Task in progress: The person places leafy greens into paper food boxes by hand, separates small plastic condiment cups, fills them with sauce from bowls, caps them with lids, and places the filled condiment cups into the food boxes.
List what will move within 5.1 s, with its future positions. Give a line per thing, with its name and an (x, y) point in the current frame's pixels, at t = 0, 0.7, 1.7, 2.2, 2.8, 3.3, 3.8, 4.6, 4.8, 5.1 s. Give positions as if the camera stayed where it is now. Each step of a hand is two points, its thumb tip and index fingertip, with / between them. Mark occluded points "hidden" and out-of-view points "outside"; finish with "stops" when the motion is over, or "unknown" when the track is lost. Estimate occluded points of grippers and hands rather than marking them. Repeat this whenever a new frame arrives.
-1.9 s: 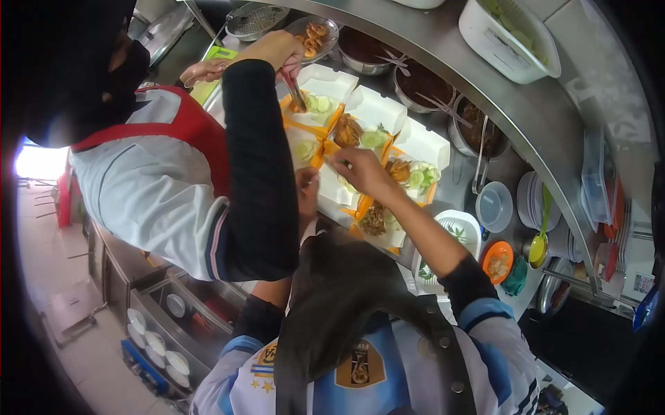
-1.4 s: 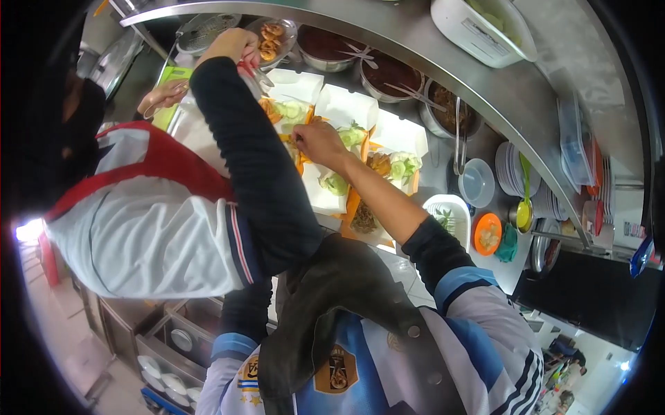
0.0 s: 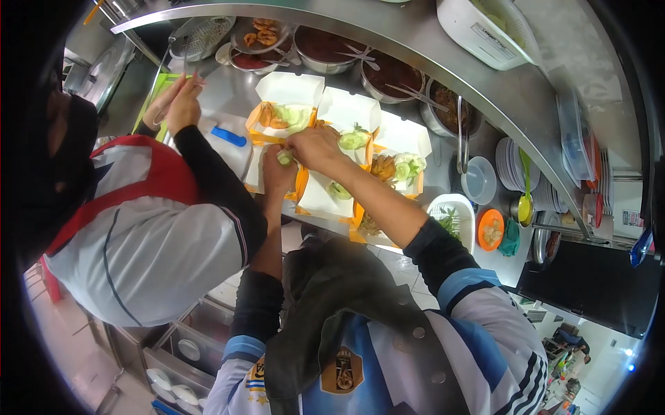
sprig of leafy greens: hidden hidden hidden hidden hidden hidden hidden (451, 246) (438, 250) (451, 232)
left hand: (292, 157)/(285, 150) (303, 158)/(296, 146) (292, 151)/(288, 147) (285, 165)/(280, 156) (365, 240)/(366, 237) (426, 227)/(429, 223) (412, 223)/(415, 218) (405, 221)/(408, 215) (398, 222)/(401, 217) (411, 229)/(413, 222)
right hand: (296, 151)/(293, 148) (298, 158)/(294, 154) (288, 162)/(285, 158) (281, 172)/(277, 164) (453, 238)/(460, 226) (461, 234)/(460, 226) (455, 250)/(452, 249) (464, 251)/(461, 244) (447, 257)/(445, 251) (460, 249)/(458, 232)

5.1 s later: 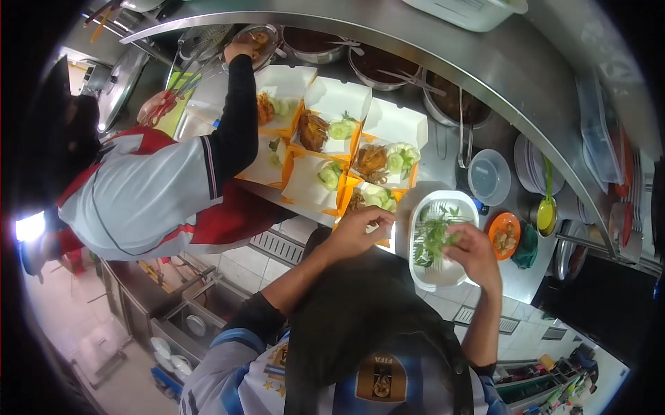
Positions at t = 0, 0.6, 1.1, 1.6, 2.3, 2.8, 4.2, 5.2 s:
white plastic colander basket of herbs: (443, 239) (443, 239) (443, 239) (443, 239) (443, 239) (443, 239) (437, 238) (520, 172)
sprig of leafy greens: (437, 234) (315, 107) (281, 90) (281, 93) (282, 104) stops
left hand: (386, 227)/(391, 219) (290, 200)/(287, 193) (279, 217)/(279, 210) (284, 207)/(284, 196) (286, 210)/(284, 197) (280, 218)/(279, 208) (406, 248)/(408, 235) (438, 252)/(439, 247)
right hand: (445, 256)/(446, 236) (305, 116)/(307, 114) (278, 96)/(281, 91) (283, 92)/(288, 86) (283, 103)/(282, 98) (291, 91)/(287, 89) (450, 287)/(446, 277) (540, 204)/(536, 198)

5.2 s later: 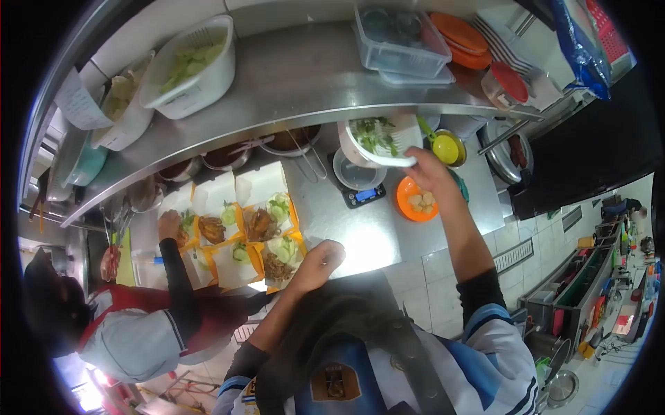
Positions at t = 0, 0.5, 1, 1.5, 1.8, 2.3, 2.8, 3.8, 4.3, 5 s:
white plastic colander basket of herbs: (380, 139) (357, 128) (372, 142) (358, 126) (307, 51) (292, 35) stops
left hand: (341, 257)/(342, 252) (335, 261)/(335, 256) (355, 234)/(355, 223) (326, 258)/(328, 247) (302, 257)/(305, 245) (280, 298)/(284, 295) (269, 312)/(280, 303) (143, 271)/(141, 259) (153, 255)/(149, 246) (319, 311)/(316, 302)
right hand: (406, 149)/(402, 147) (376, 125)/(376, 122) (405, 142)/(398, 135) (430, 136)/(415, 110) (364, 81)/(366, 62) (324, 281)/(321, 280) (333, 281)/(334, 280) (327, 285)/(329, 287) (327, 287)/(331, 289) (430, 21)/(420, 12)

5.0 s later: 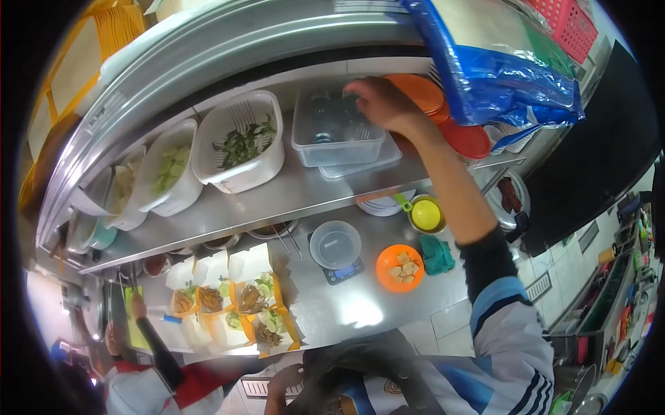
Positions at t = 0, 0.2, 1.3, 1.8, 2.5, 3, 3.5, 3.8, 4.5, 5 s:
stack of clear condiment cups: hidden (345, 96) (304, 307) (293, 319) (290, 321) (295, 320) (294, 318) (295, 317) (261, 310) (362, 104)
clear condiment cup with hinged lid: hidden hidden hidden hidden hidden hidden hidden hidden (298, 306) (321, 300)
left hand: (307, 374)/(306, 365) (318, 368)/(313, 359) (321, 321)/(308, 305) (307, 334)/(292, 320) (305, 335)/(290, 322) (308, 335)/(291, 320) (307, 333)/(291, 318) (306, 333)/(289, 317) (286, 322)/(270, 303) (332, 304)/(320, 284)
right hand: (361, 98)/(351, 89) (342, 81)/(336, 79) (323, 315)/(311, 299) (311, 327)/(300, 312) (309, 331)/(298, 315) (311, 332)/(297, 316) (310, 329)/(296, 315) (308, 327)/(296, 313) (318, 320)/(301, 294) (362, 139)/(375, 104)

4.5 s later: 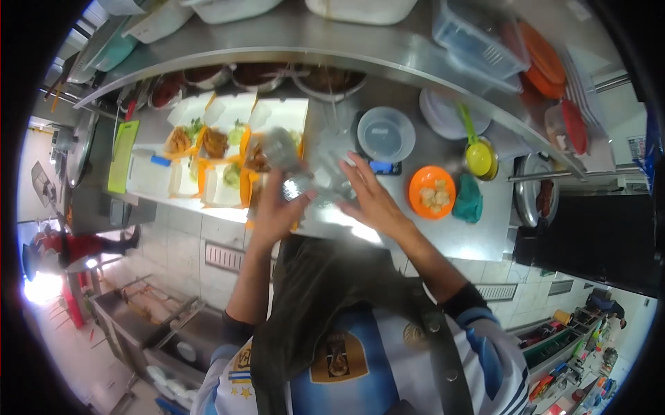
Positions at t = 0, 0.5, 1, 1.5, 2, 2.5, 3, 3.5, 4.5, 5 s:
stack of clear condiment cups: (288, 169) (553, 32) hidden hidden hidden hidden hidden hidden hidden hidden
clear condiment cup with hinged lid: (330, 182) (346, 187) (335, 184) (333, 190) (357, 189) (338, 182) (344, 177) (348, 188) (215, 180) (230, 116)
clear condiment cup with hinged lid: hidden hidden hidden hidden hidden hidden hidden (347, 172) (333, 172) (333, 172)
metal sauce spoon: hidden hidden hidden hidden (279, 74) (279, 74) (279, 74) (279, 74) (270, 74) (260, 80)
left hand: (314, 196)/(302, 165) (361, 196)/(359, 168) (348, 220)/(360, 205) (340, 213)/(327, 187) (353, 210)/(351, 182) (339, 212)/(338, 182) (343, 210)/(337, 180) (349, 209)/(341, 181) (184, 165)/(201, 164) (205, 109)/(216, 107)
right hand: (343, 208)/(342, 168) (533, 55)/(563, 42) (353, 191)/(343, 178) (333, 207)/(336, 195) (348, 201)/(355, 179) (337, 213)/(333, 196) (342, 204)/(340, 186) (347, 202)/(352, 170) (273, 68)/(275, 64) (260, 82)/(264, 81)

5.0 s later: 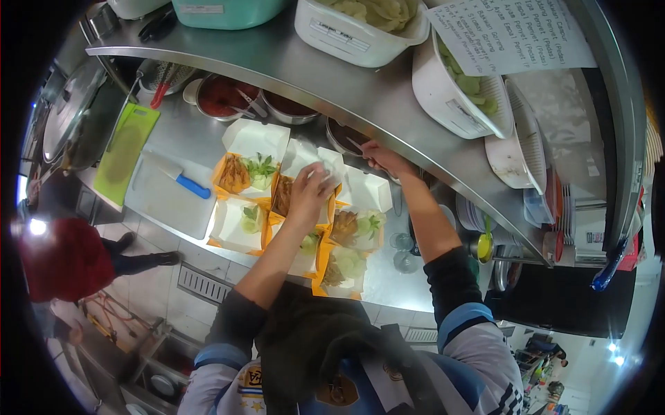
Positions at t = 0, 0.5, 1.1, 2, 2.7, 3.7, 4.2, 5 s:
clear condiment cup with hinged lid: (325, 178) (353, 155) (337, 159) (338, 155) (336, 171) (320, 176) (338, 167) (351, 205)
metal sauce spoon: (359, 147) (380, 158) (371, 159) (356, 161) (358, 141) (356, 141) (358, 175) (374, 144)
left hand: (318, 168)/(321, 165) (346, 146)/(349, 143) (326, 153)/(334, 146) (324, 146)/(333, 144) (326, 160)/(339, 160) (309, 166)/(316, 165) (330, 156)/(337, 155) (343, 190)/(355, 191)
right hand: (362, 152)/(362, 150) (385, 176)/(384, 168) (376, 139)/(377, 132) (377, 181)/(374, 170) (377, 151)/(378, 145) (367, 146)/(365, 144) (369, 197)/(363, 185) (367, 186)/(355, 186)

